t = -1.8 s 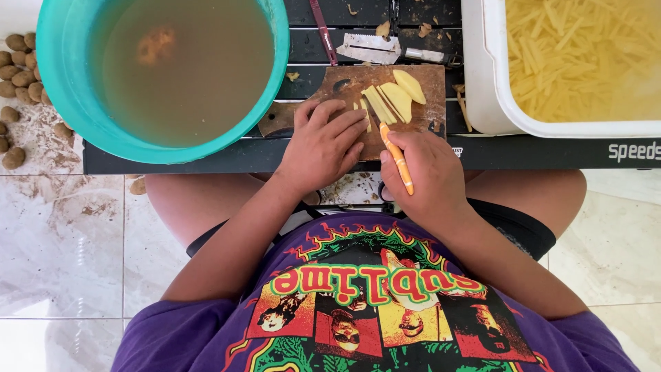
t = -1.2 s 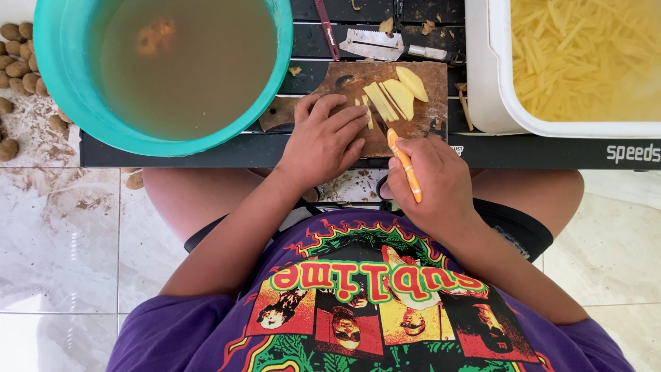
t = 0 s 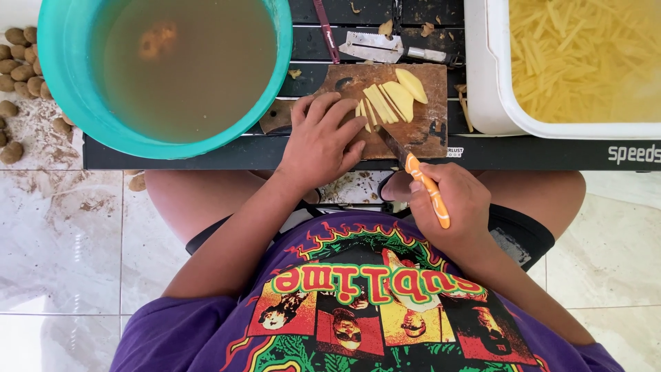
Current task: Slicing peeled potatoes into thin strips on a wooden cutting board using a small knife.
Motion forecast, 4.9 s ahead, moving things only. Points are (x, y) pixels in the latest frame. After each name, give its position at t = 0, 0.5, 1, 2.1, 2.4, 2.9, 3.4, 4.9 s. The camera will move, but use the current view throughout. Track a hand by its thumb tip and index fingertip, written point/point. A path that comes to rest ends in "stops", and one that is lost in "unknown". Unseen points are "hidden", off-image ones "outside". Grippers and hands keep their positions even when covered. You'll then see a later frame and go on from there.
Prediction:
small knife with orange handle: (415, 173) (433, 154) (440, 149) (449, 127) (440, 129) (442, 131) (446, 129) (451, 133)
bunch of thin potato strips: (379, 105) (379, 105) (379, 104) (373, 108) (373, 109) (376, 109) (382, 105) (388, 115)
left hand: (364, 138)/(366, 119) (365, 139)/(364, 126) (366, 139)/(364, 122) (363, 141)/(363, 119) (361, 140)/(365, 118) (354, 134)/(359, 110) (364, 111)/(378, 73) (336, 112)/(352, 78)
right hand: (415, 182)/(419, 169) (430, 169)/(435, 152) (441, 163)/(444, 145) (468, 130)/(464, 117) (460, 131)/(456, 120) (467, 135)/(460, 123) (470, 132)/(462, 123) (478, 136)/(466, 126)

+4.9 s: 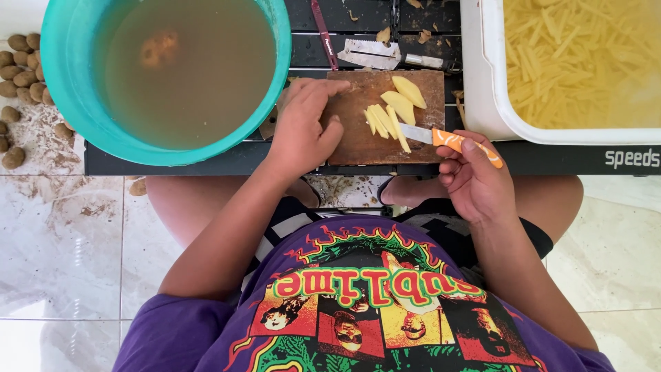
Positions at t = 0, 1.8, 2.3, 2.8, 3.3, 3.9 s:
small knife with orange handle: (444, 139) (659, 93) (530, 141) (414, 134) (439, 140) (439, 135)
flat peeled potato slice: (399, 106) (404, 111) (377, 122) (365, 122) stops
left hand: (331, 120)/(346, 87) (396, 108)/(396, 87) (365, 111)/(367, 107) (363, 133)/(360, 119) stops
right hand: (470, 143)/(459, 133) outside (546, 171)/(567, 145) (414, 140)/(412, 125) (457, 137)/(454, 133) (454, 137)/(454, 132)

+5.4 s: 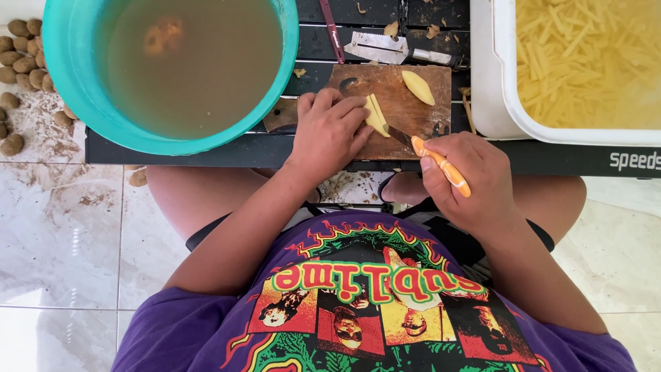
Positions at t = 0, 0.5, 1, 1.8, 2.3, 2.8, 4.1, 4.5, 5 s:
small knife with orange handle: (421, 150) (439, 148) (439, 137) (411, 111) (403, 119) (425, 154) (399, 117) (404, 134) (441, 145)
long potato strip: (379, 110) (379, 110) (379, 110) (393, 116) (388, 107) stops
right hand: (423, 157)/(423, 147) (451, 155)/(449, 144) (452, 139)/(449, 132) (417, 117)/(417, 106) (405, 124)/(404, 118) (431, 157)/(429, 148) (401, 122)/(402, 112) (406, 141)/(406, 132) (454, 155)/(452, 142)

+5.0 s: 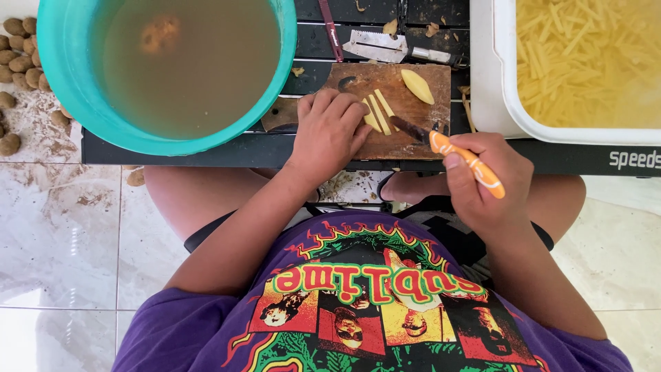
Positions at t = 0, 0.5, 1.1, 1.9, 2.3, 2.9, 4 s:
small knife with orange handle: (441, 145) (455, 142) (425, 151) (406, 136) (396, 146) (394, 156) (390, 158)
left hand: (370, 124)/(365, 112) (370, 122)/(383, 110) (368, 124)/(362, 115) (367, 118)/(365, 117) (365, 119)/(364, 116) (358, 114)/(370, 104) (356, 117)/(367, 117)
right hand: (454, 155)/(452, 142) (468, 145)/(468, 136) (434, 161)/(433, 145) (409, 150)/(412, 135) (396, 164)/(398, 147) (391, 174)/(397, 163) (385, 179)/(395, 166)

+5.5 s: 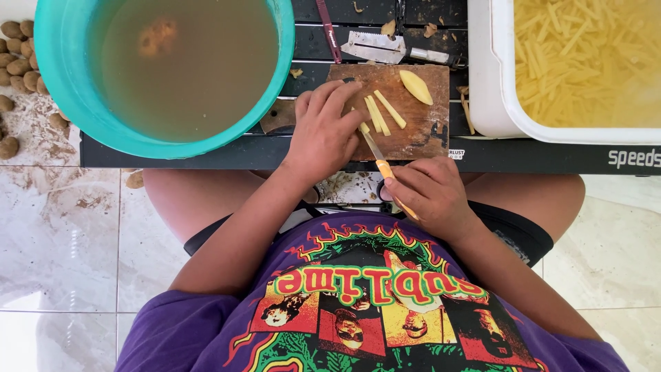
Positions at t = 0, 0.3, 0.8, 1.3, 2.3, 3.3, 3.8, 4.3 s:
small knife with orange handle: (384, 168) (398, 160) (402, 148) (395, 149) (397, 149) (394, 156) (378, 160) (410, 153)
left hand: (351, 124)/(364, 116) (350, 124)/(359, 104) (362, 122)/(374, 117) (356, 120)/(376, 98) (359, 120)/(377, 94) (359, 116)/(363, 112) (353, 122)/(367, 114) (363, 123)/(368, 102)
right hand: (388, 189)/(380, 178) (399, 182)/(400, 165) (398, 171)/(406, 149) (389, 169)/(395, 151) (393, 166)/(401, 153) (389, 175)/(395, 160) (380, 178)/(377, 169) (404, 177)/(414, 155)

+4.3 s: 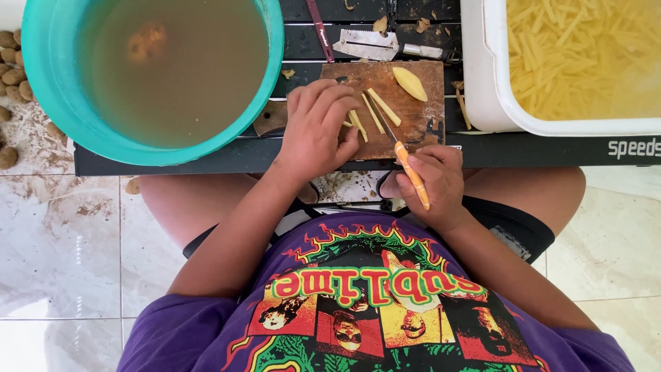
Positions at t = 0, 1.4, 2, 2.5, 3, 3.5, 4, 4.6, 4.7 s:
small knife with orange handle: (402, 154) (399, 145) (397, 145) (396, 144) (396, 143) (382, 155) (388, 157) (407, 156) (405, 156)
left hand: (353, 125)/(357, 104) (350, 125)/(366, 85) (351, 122)/(380, 96) (355, 126)/(373, 94) (357, 130)/(368, 110) (358, 128)/(372, 108) (358, 128)/(357, 101) (361, 130)/(372, 104) (361, 130)/(372, 104)
right hand: (396, 178)/(405, 156) (393, 165)/(402, 143) (392, 165)/(398, 148) (394, 161)/(402, 151) (389, 166)/(403, 144) (385, 172)/(379, 165) (389, 174)/(384, 167) (404, 176)/(408, 162) (401, 177)/(405, 164)

